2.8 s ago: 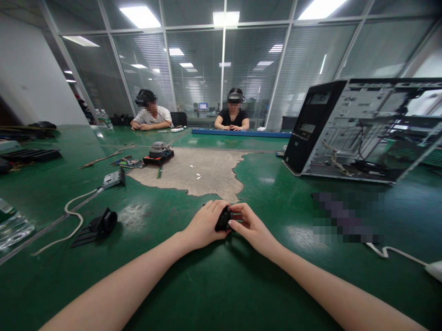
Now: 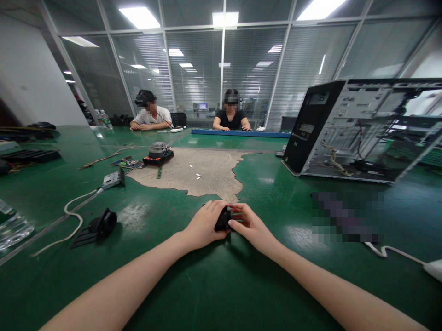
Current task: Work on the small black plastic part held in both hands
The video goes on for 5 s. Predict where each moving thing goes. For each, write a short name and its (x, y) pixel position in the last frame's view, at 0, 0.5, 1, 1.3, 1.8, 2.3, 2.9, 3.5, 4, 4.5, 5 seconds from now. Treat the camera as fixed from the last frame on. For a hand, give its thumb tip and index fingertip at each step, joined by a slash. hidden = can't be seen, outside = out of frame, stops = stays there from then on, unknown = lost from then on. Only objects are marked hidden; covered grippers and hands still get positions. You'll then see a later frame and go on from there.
left hand: (227, 230)/(232, 208) (228, 230)/(232, 208) (227, 229)/(231, 209) (225, 231)/(231, 209) (228, 232)/(232, 209) (226, 232)/(232, 209) (224, 230)/(232, 208) (224, 226)/(230, 204) (224, 227)/(232, 204) (223, 228)/(233, 202) (222, 223)/(234, 200)
right hand: (230, 222)/(230, 210) (233, 222)/(232, 213) (227, 221)/(229, 214) (228, 226)/(228, 215) (228, 221)/(227, 212) (228, 219)/(227, 213) (227, 219)/(227, 211) (225, 211)/(227, 207) (227, 210)/(226, 209) (228, 218)/(226, 211) (230, 218)/(227, 206)

